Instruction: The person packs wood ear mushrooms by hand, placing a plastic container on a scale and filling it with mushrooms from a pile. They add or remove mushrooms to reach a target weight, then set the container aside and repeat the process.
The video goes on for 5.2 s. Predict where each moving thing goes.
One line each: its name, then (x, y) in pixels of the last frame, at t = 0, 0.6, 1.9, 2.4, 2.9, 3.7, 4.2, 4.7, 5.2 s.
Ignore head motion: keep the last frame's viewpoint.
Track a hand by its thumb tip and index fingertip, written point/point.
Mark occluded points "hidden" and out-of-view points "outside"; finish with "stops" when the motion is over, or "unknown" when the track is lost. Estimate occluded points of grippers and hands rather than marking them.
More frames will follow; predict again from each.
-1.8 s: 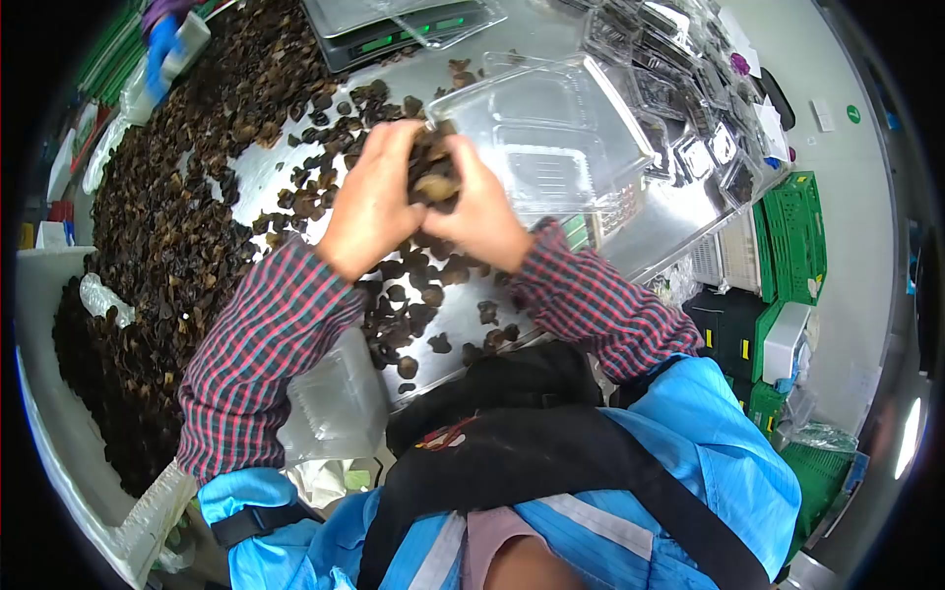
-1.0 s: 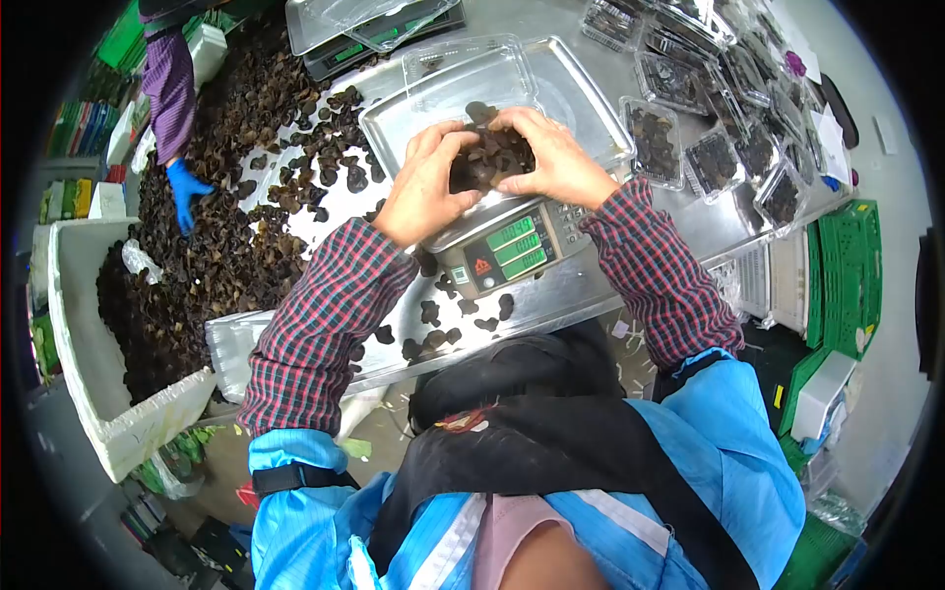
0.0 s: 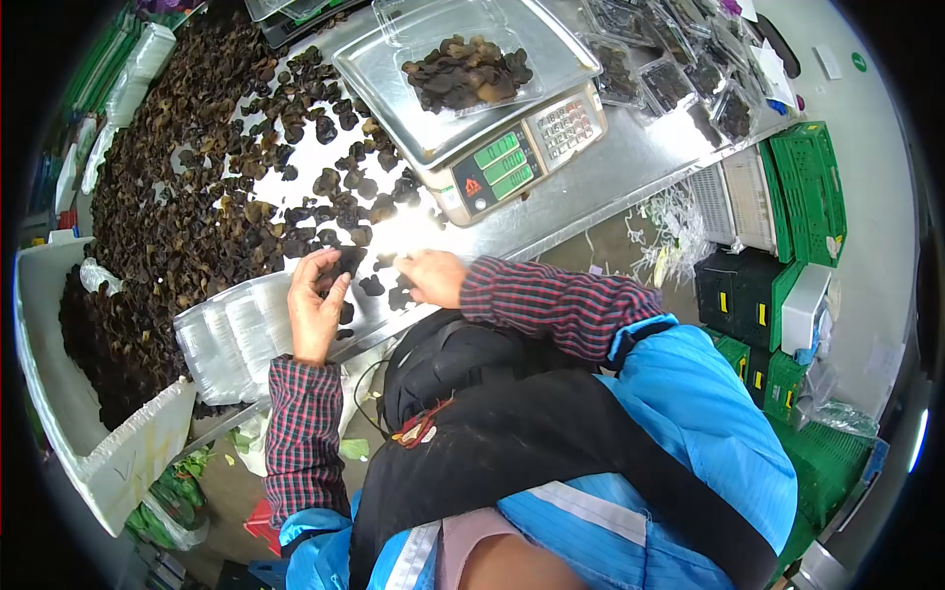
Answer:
clear plastic clamshell container: (461, 56) (461, 56) (461, 56) (460, 49) (476, 72) hidden hidden hidden hidden
clear plastic clamshell container: hidden hidden hidden hidden hidden hidden (250, 342) (236, 77) (449, 52)
handful of wood ear mushrooms: (467, 75) (467, 75) (467, 75) (467, 75) (481, 62) hidden hidden hidden hidden
left hand: (344, 277)/(337, 257) (350, 275)/(342, 255) (364, 214)/(360, 195) (382, 97)/(399, 115) (443, 102)/(428, 91) (304, 251)/(284, 240) (228, 411)/(217, 410) (189, 412)/(179, 410) (182, 348)/(158, 340)
right hand: (415, 297)/(402, 269) (455, 63)/(454, 33) (519, 104)/(510, 82) (515, 2)/outside (554, 78)/(540, 54) (429, 59)/(405, 52) (275, 347)/(267, 342) (232, 98)/(205, 100) (297, 176)/(290, 162)

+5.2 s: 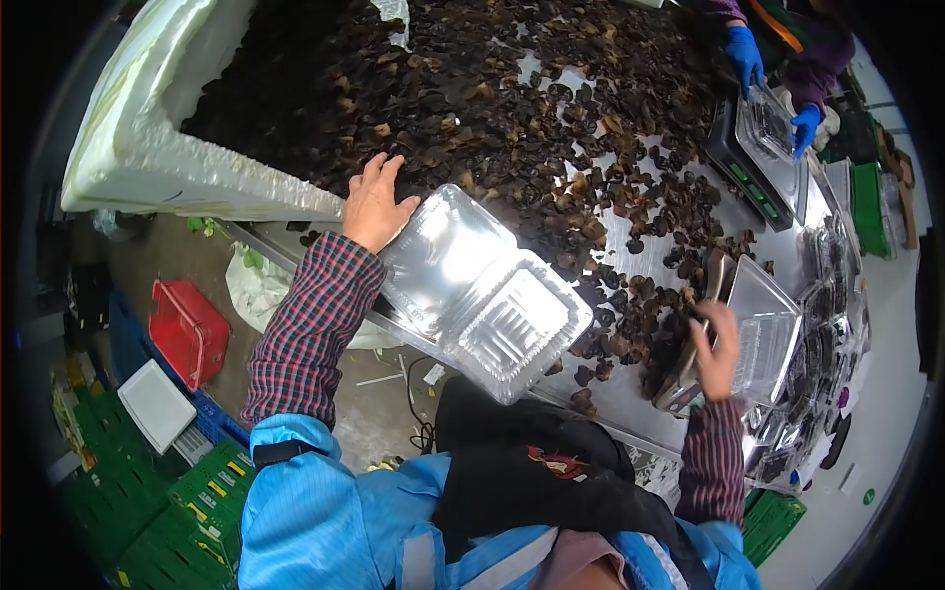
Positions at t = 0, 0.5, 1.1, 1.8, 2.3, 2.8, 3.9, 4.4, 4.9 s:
handful of wood ear mushrooms: hidden hidden hidden (475, 173) (566, 146) (782, 344) (776, 360) stops
small clump of wood ear mushrooms: hidden hidden hidden hidden hidden hidden (792, 357) (785, 366) (627, 375)
left hand: (410, 204)/(395, 158) (382, 227)/(379, 198) (375, 278)/(373, 261) (451, 191)/(431, 130) (556, 173)/(581, 120) (766, 361)/(796, 326) (752, 374)/(796, 329) (751, 342)/(742, 340) (635, 334)/(635, 349)
right hand: (696, 325)/(703, 312) (456, 126)/(451, 115) (354, 165)/(347, 154) (504, 220)/(511, 148) (551, 174)/(577, 125) (764, 352)/(792, 326) (779, 360)/(792, 344) (774, 365)/(788, 354) (636, 396)/(633, 368)

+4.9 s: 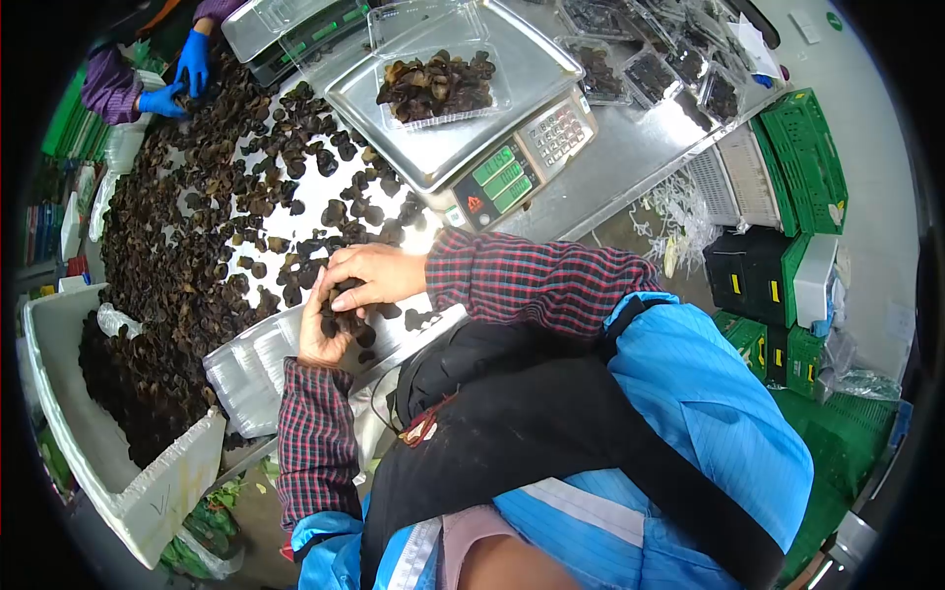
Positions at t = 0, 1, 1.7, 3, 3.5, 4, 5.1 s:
clear plastic clamshell container: (437, 71) (437, 71) (437, 71) (452, 82) (454, 61) (454, 61) hidden
handful of wood ear mushrooms: (436, 87) (436, 87) (436, 87) (445, 76) (447, 61) (447, 61) hidden
left hand: (313, 274)/(342, 270) (394, 115)/(383, 102) (317, 235)/(305, 219) (390, 126)/(387, 123) (346, 152)/(347, 150) (357, 140)/(356, 137) (397, 156)/(387, 145)
right hand: (340, 317)/(324, 301) (437, 69)/(440, 59) (576, 19)/(565, 32) (510, 106)/(509, 59) (595, 52)/(587, 45) (541, 37)/(534, 32) (646, 28)/(656, 21)

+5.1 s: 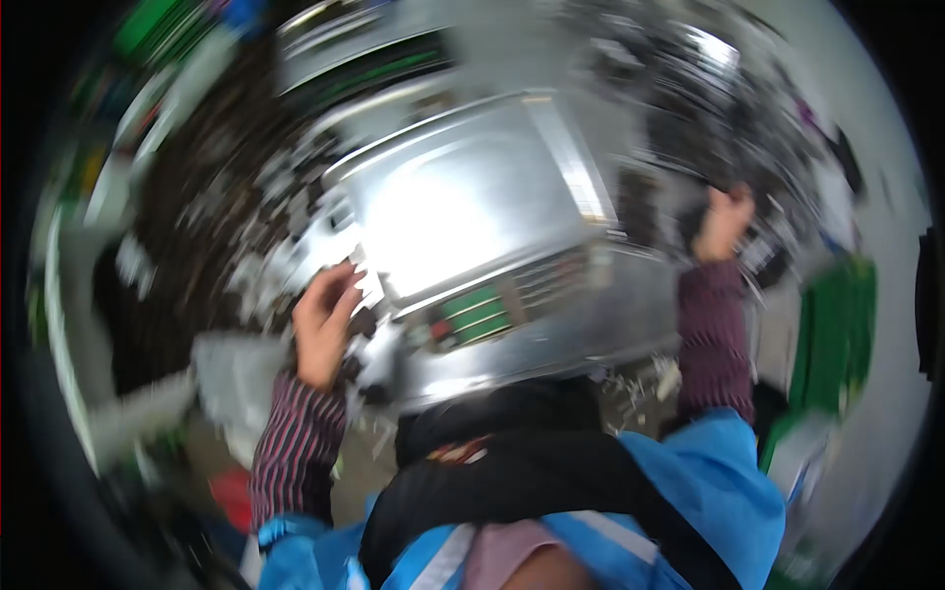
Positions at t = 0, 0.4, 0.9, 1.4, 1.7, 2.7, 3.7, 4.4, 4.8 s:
clear plastic clamshell container: hidden (227, 391) (226, 394) (245, 216) (392, 215) (446, 194) stops
handful of wood ear mushrooms: hidden hidden hidden hidden hidden (212, 266) (456, 213) (445, 223) (445, 223)
left hand: (353, 293)/(351, 274) (233, 432)/(223, 427) (226, 433)/(218, 425) (186, 398)/(175, 390) (188, 342)/(171, 329) (206, 290)/(188, 264) (446, 266)/(435, 191) (241, 288)/(249, 274) (273, 317)/(275, 302)
right hand: (704, 186)/(723, 176) (263, 386)/(247, 381) (255, 408)/(254, 403) (250, 277)/(241, 275) (379, 286)/(371, 272) (211, 290)/(201, 254) (476, 231)/(478, 201) (328, 352)/(308, 315) (355, 338)/(346, 329)

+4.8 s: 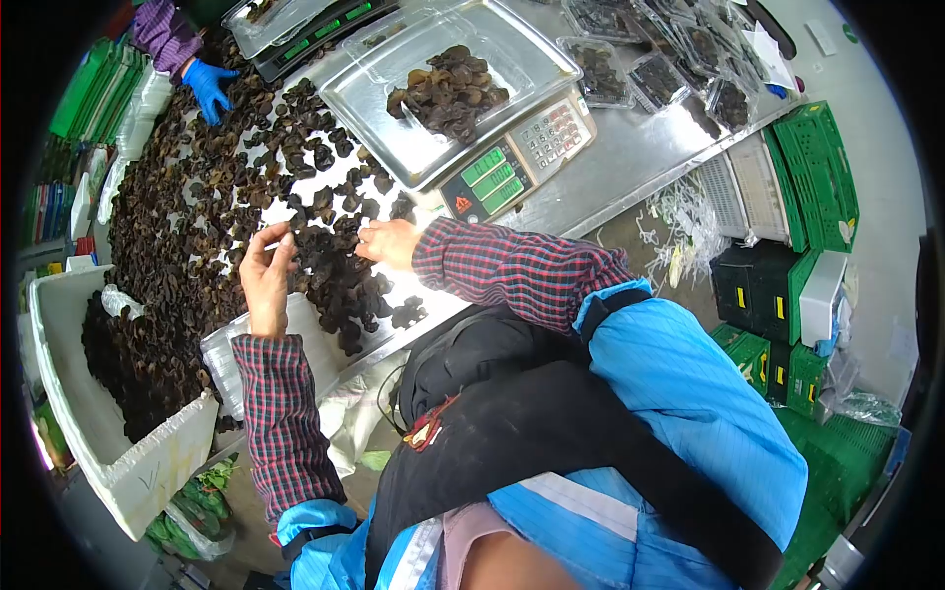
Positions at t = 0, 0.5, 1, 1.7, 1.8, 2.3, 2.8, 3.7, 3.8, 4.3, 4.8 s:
left hand: (287, 236)/(285, 226) (298, 218)/(297, 208) (341, 175)/(338, 161) (362, 149)/(359, 135) (375, 142)/(366, 122) (419, 103)/(409, 87) (415, 112)/(405, 97) (396, 144)/(388, 125) (390, 154)/(382, 136) (301, 191)/(298, 175) (354, 169)/(350, 155)
right hand: (377, 259)/(365, 253) (395, 246)/(376, 237) (501, 60)/(496, 34) (495, 123)/(490, 95) (466, 140)/(456, 108) (481, 74)/(479, 68) (461, 58)/(456, 48) (500, 98)/(511, 83) (502, 93)/(513, 83) (401, 158)/(390, 128) (576, 28)/(570, 17)

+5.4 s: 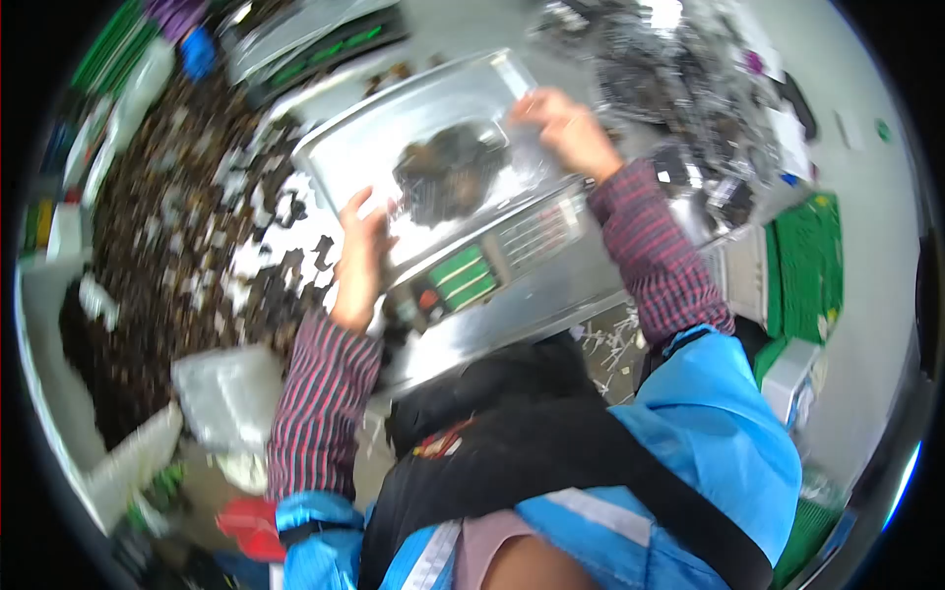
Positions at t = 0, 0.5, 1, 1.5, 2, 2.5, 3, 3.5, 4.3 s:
clear plastic clamshell container: hidden hidden hidden (200, 425) (205, 426) (394, 166) (428, 149) stops
handful of wood ear mushrooms: (447, 173) (468, 153) hidden hidden hidden hidden hidden hidden hidden
handful of wood ear mushrooms: hidden hidden hidden hidden hidden hidden (182, 338) (154, 317) (430, 177)
left hand: (372, 216)/(377, 189) (428, 228)/(411, 206) (394, 218)/(390, 210) (237, 454)/(220, 456) (219, 448)/(211, 444) (170, 418)/(158, 408) (190, 384)/(157, 352) (162, 333)/(140, 312) (411, 215)/(425, 137)
right hand: (546, 134)/(510, 103) (536, 184)/(519, 159) (706, 81)/(692, 84) (249, 411)/(233, 416) (229, 426)/(230, 422) (389, 213)/(377, 206) (219, 332)/(185, 300) (163, 329)/(141, 304) (449, 195)/(442, 140)

